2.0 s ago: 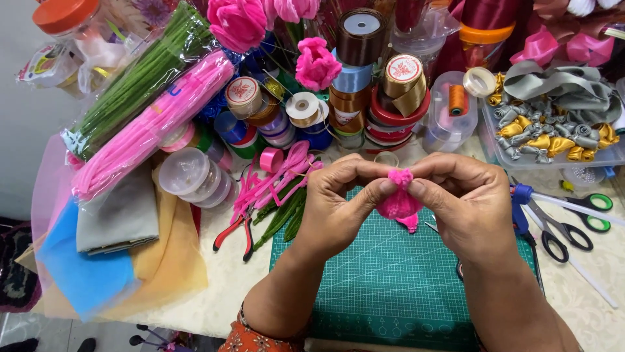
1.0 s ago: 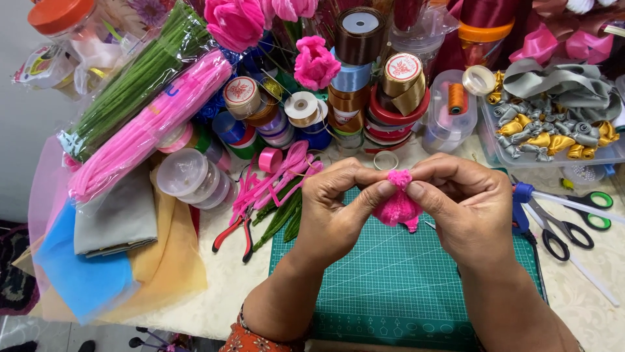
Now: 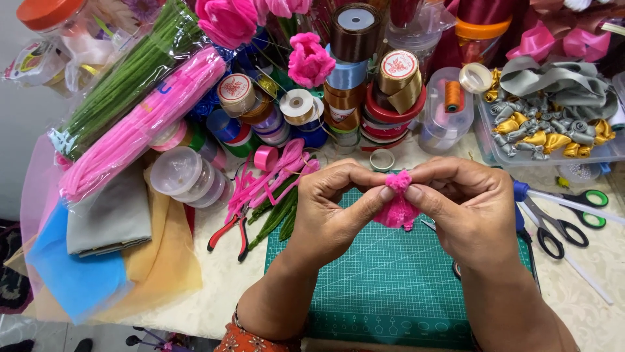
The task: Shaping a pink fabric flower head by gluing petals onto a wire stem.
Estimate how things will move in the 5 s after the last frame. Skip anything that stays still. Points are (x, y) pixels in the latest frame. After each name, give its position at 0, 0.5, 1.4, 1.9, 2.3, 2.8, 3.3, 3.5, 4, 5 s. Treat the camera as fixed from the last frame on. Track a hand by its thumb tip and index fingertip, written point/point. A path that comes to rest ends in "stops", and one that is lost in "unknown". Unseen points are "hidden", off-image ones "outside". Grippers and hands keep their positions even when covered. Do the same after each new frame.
pink fuzzy flower head: (397, 200) (397, 201) (399, 199) (396, 197) (393, 185) (397, 172) stops
left hand: (393, 191)/(392, 182) (393, 192)/(393, 185) (394, 191)/(395, 181) (392, 188)/(392, 180) (380, 174)/(384, 160) (390, 194)/(373, 122) (392, 195)/(372, 121) (390, 194)/(371, 120) stops
right hand: (406, 190)/(406, 178) (405, 191)/(405, 182) (406, 190)/(406, 179) (402, 186)/(402, 176) (405, 192)/(396, 158) (410, 191)/(407, 149) (405, 196)/(408, 151) (403, 196)/(407, 151) (400, 199)/(403, 154) (397, 197)/(403, 153)

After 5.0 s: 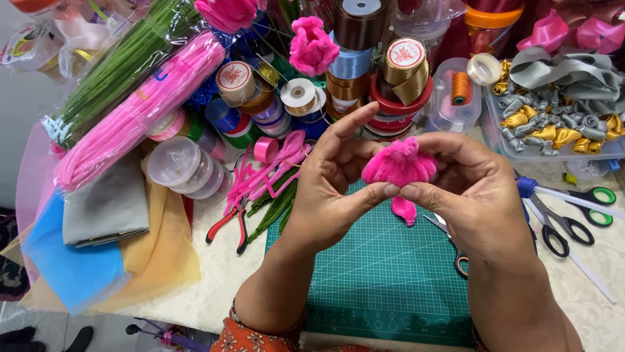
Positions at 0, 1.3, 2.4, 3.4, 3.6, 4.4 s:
pink fuzzy flower head: (399, 165) (363, 179) (394, 139) (438, 170) (433, 157) (427, 141)
left hand: (396, 187)/(372, 109) (290, 178)/(371, 116) (406, 171)/(399, 152) (407, 179)/(402, 154) (403, 170)/(396, 151) (389, 159)/(392, 145)
right hand: (401, 191)/(409, 146) (371, 205)/(403, 206) (419, 173)/(426, 165) (435, 149)/(462, 138) (448, 156)/(451, 113) (394, 163)/(412, 119)

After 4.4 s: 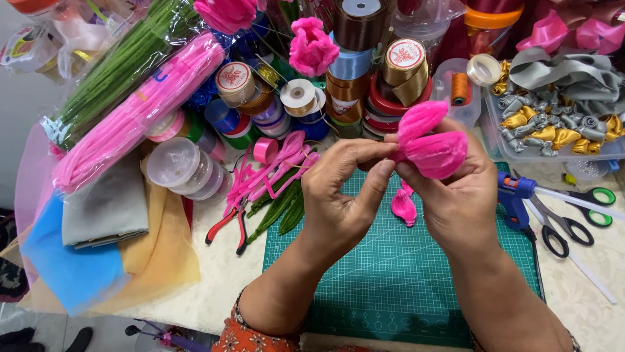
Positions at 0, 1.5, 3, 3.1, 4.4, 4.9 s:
pink fuzzy flower head: (430, 143) (448, 127) (431, 134) (430, 134) (434, 130) (425, 128)
left hand: (391, 161)/(394, 147) (323, 136)/(329, 147) (358, 146)/(367, 179) (370, 149)/(385, 158) (385, 157)/(385, 162) (399, 166)/(400, 132)
right hand: (396, 164)/(414, 120) (421, 154)/(453, 113) (407, 158)/(428, 120) (408, 158)/(429, 119) (407, 156)/(433, 121) (411, 156)/(456, 122)

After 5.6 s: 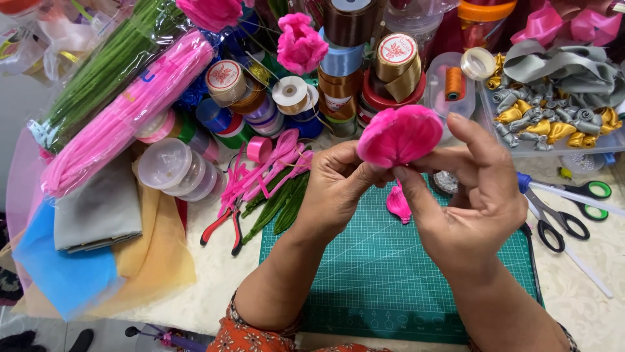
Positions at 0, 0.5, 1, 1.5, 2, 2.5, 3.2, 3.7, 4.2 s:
pink fuzzy flower head: (399, 138) (393, 137) (397, 152) (413, 162) (419, 162) (421, 167) stops
left hand: (382, 162)/(392, 160) (382, 158)/(387, 136) (382, 166)/(386, 151) (385, 165)/(385, 158) (386, 171)/(385, 161) (385, 177)/(389, 170) (387, 177)/(391, 169) (389, 178)/(393, 169) (386, 175)/(386, 166)
right hand: (394, 165)/(455, 119) (394, 162)/(442, 124) (436, 147)/(452, 118) (469, 158)/(471, 140) (403, 193)/(421, 150) (408, 192)/(424, 165) (394, 190)/(410, 161) (394, 186)/(408, 168) (402, 189)/(421, 160)

